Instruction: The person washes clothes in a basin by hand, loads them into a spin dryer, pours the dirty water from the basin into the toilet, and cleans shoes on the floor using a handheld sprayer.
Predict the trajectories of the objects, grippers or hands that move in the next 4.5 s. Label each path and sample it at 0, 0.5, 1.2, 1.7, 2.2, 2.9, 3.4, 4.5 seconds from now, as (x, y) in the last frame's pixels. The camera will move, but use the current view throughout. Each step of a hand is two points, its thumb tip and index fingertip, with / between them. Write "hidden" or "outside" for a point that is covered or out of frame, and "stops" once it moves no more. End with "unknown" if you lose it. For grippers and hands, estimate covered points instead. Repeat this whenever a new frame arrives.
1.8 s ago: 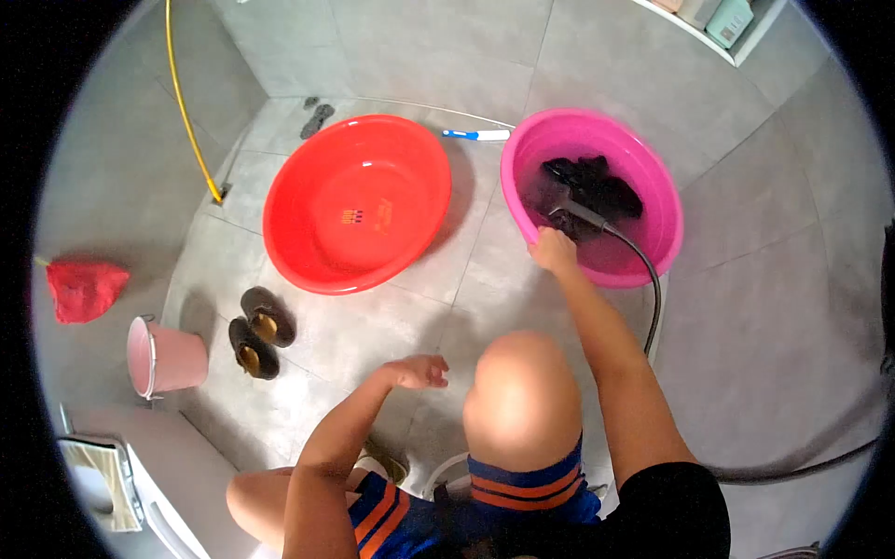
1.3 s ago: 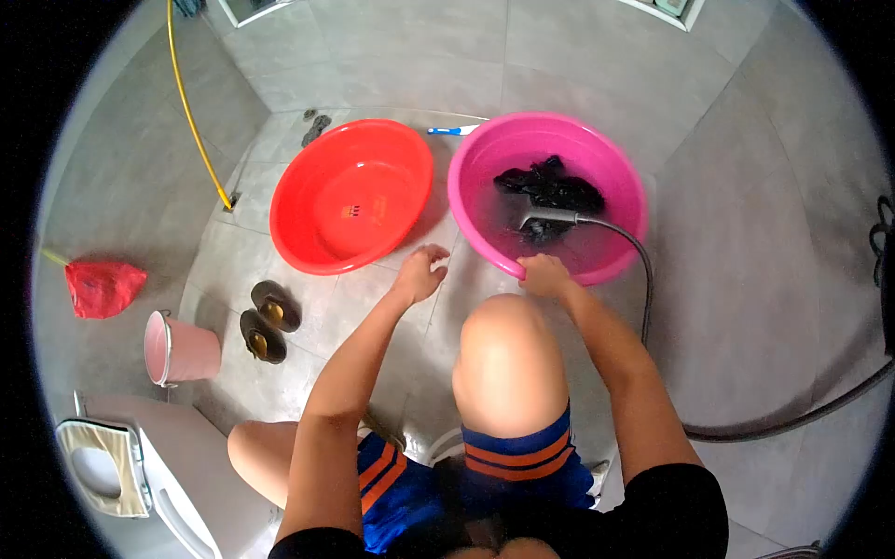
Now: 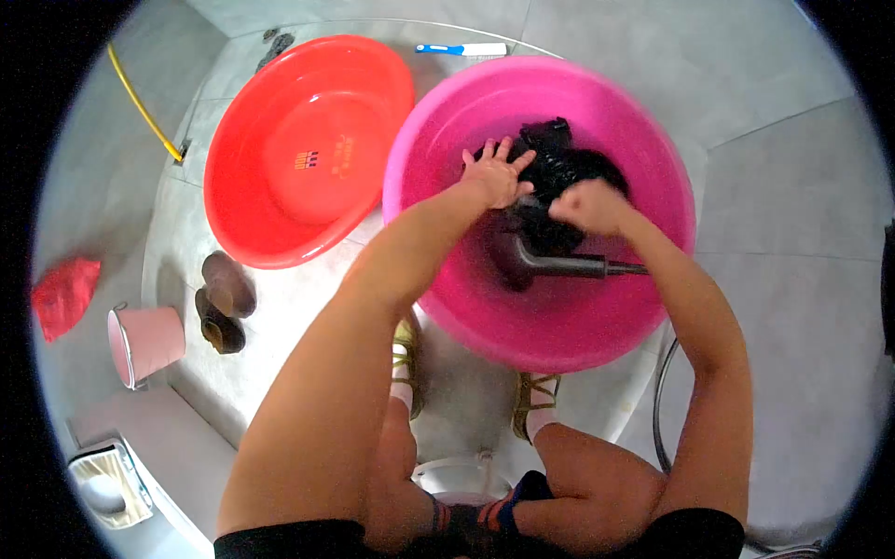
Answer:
black garment: (562, 168) (540, 192) (629, 101) (571, 174) (547, 209) (616, 120) (574, 115) (544, 176)
left hand: (527, 186)/(530, 151) (491, 229)/(489, 224) (585, 120)/(576, 119) (550, 125)/(525, 131) (531, 201)/(533, 166) (534, 81)/(598, 113) (555, 67)/(579, 81) (511, 141)/(505, 146)
right hand: (555, 217)/(564, 213) (566, 199)/(557, 162) (705, 74)/(674, 50) (607, 161)/(622, 149) (562, 190)/(560, 177) (683, 90)/(658, 65) (542, 141)/(567, 100) (563, 151)/(566, 144)

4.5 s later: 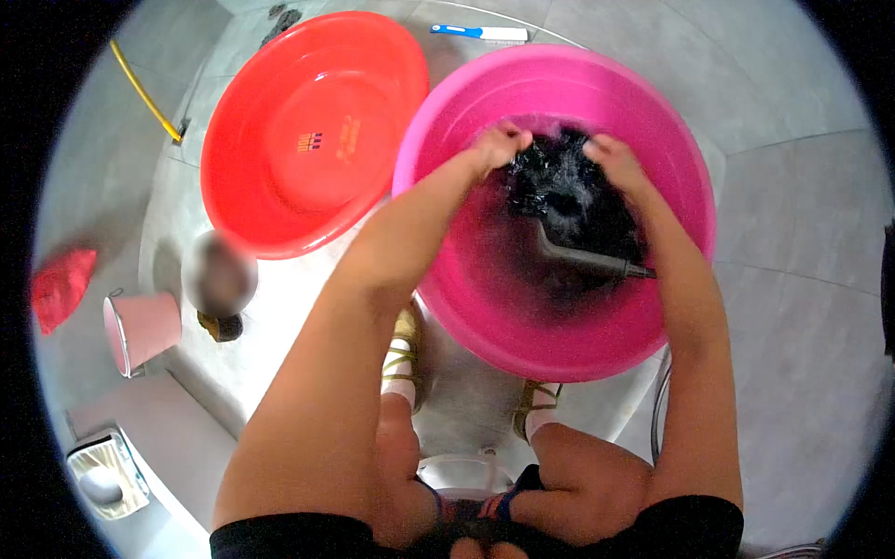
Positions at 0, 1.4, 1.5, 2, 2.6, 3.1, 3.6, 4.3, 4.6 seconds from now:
handheld shower head: (582, 256) (582, 256) (582, 256) (582, 256) (582, 256) (570, 265) (746, 167) (703, 172) hidden
black garment: (559, 170) (571, 164) (593, 164) (565, 161) (560, 164) (555, 160) (559, 163) (549, 163) (557, 109)
left hand: (530, 134)/(522, 138) (511, 184)/(514, 172) (541, 180)/(543, 167) (494, 183)/(506, 154) (506, 180)/(514, 161) (502, 190)/(515, 167) (509, 181)/(512, 155) (511, 153)/(516, 138) (549, 54)/(563, 40)
right hand: (584, 148)/(586, 140) (566, 231)/(563, 199) (635, 213)/(638, 175) unknown

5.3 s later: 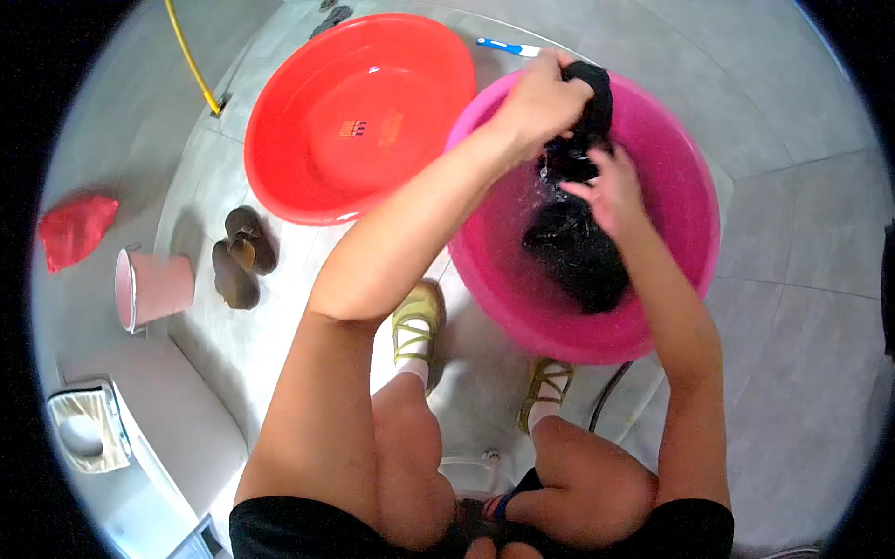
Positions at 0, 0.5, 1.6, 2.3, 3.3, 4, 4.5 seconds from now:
pink plastic basin: (583, 217) (582, 212) (349, 360) stops
black garment: (580, 123) (548, 210) (361, 364) (170, 460) (341, 334) (147, 468) (275, 372)
left hand: (585, 88)/(582, 77) (517, 250)/(513, 238) (333, 366)/(326, 358) (131, 456)/(115, 438) (334, 342)/(335, 341) (124, 480)/(96, 452) (247, 394)/(238, 380)
right hand: (596, 147)/(589, 140) (581, 202)/(559, 170) (376, 374)/(385, 350) (80, 450)/(79, 401) (344, 315)/(334, 295) (101, 439)/(68, 393) (309, 341)/(277, 320)

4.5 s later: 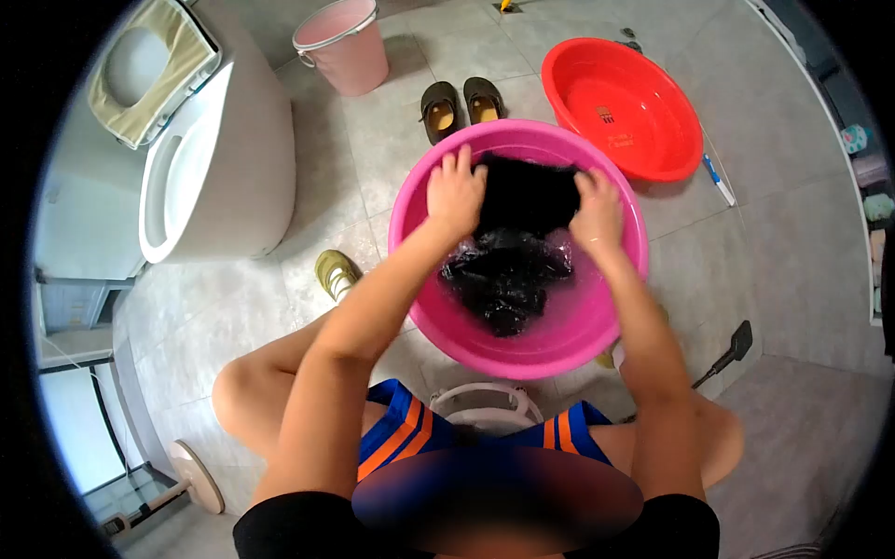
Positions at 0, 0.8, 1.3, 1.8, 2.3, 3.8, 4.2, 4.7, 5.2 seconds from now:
black garment: (527, 200) (510, 233) (596, 109) (537, 176) (521, 213) (524, 206) (510, 236) (535, 173) (592, 122)
left hand: (467, 189)/(475, 173) (482, 232)/(491, 209) (481, 82)/(512, 0) (481, 172)/(493, 130) (496, 245)/(493, 232) (496, 205)/(495, 190) (491, 223)/(486, 223) (538, 187)/(519, 146) (647, 31)/outside
right hand: (584, 209)/(579, 177) (540, 228)/(539, 209) (721, 101)/(715, 38) (608, 171)/(600, 134) (532, 237)/(539, 217) (553, 217)/(548, 197) (527, 217)/(534, 211) (577, 157)/(560, 149) (622, 158)/(650, 126)

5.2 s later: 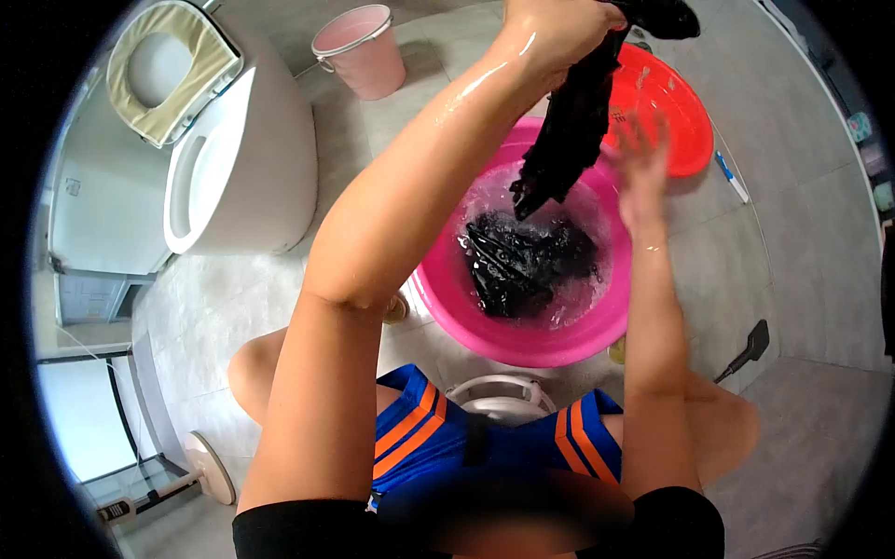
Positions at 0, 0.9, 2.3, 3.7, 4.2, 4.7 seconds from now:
black garment: (579, 105) (533, 229) (548, 167) (559, 181) (557, 208) (549, 238)
left hand: (620, 17)/outside (515, 227)/(515, 203) (531, 169)/(529, 156) (589, 255)/(599, 237) (610, 245)/(614, 238) (589, 271)/(589, 264)
right hand: (619, 143)/(647, 114) (554, 198)/(561, 196) (621, 162)/(579, 147) (537, 167)/(537, 173) (525, 208)/(527, 199) (519, 239)/(523, 232)

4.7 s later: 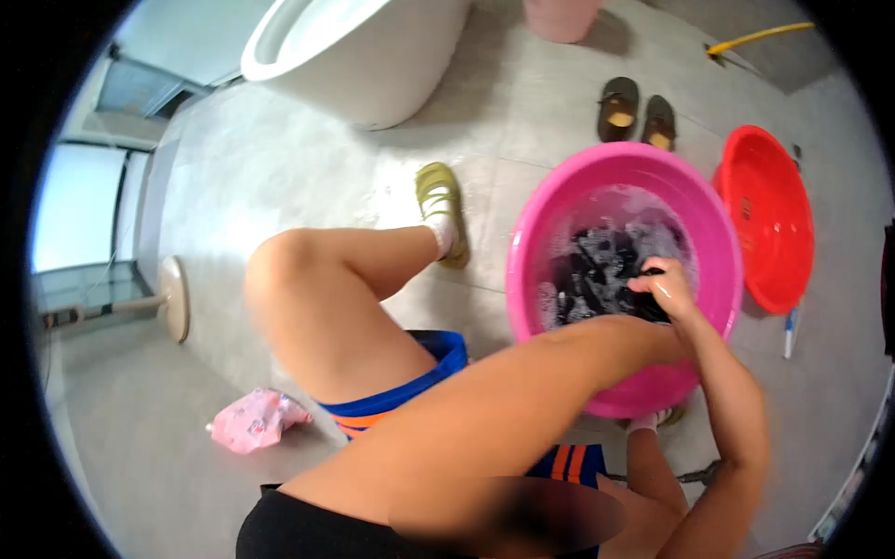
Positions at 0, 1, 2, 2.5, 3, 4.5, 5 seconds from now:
black garment: (652, 296) (596, 148) (591, 164) (602, 160) stops
black garment: (594, 275) (594, 275) (594, 275) (594, 275) (613, 289) (644, 310) (629, 284)
left hand: (666, 350)/(668, 344) (607, 120)/(600, 112) (586, 142)/(627, 135) (629, 123)/(625, 118) (622, 296)/(647, 275) (614, 276)/(599, 266) (599, 332)/(612, 290)
right hand: (635, 285)/(641, 280) (596, 193)/(611, 185) (598, 182)/(636, 140) (666, 209)/(700, 183) (602, 322)/(626, 278) (679, 321)/(700, 306) (620, 327)/(647, 283)

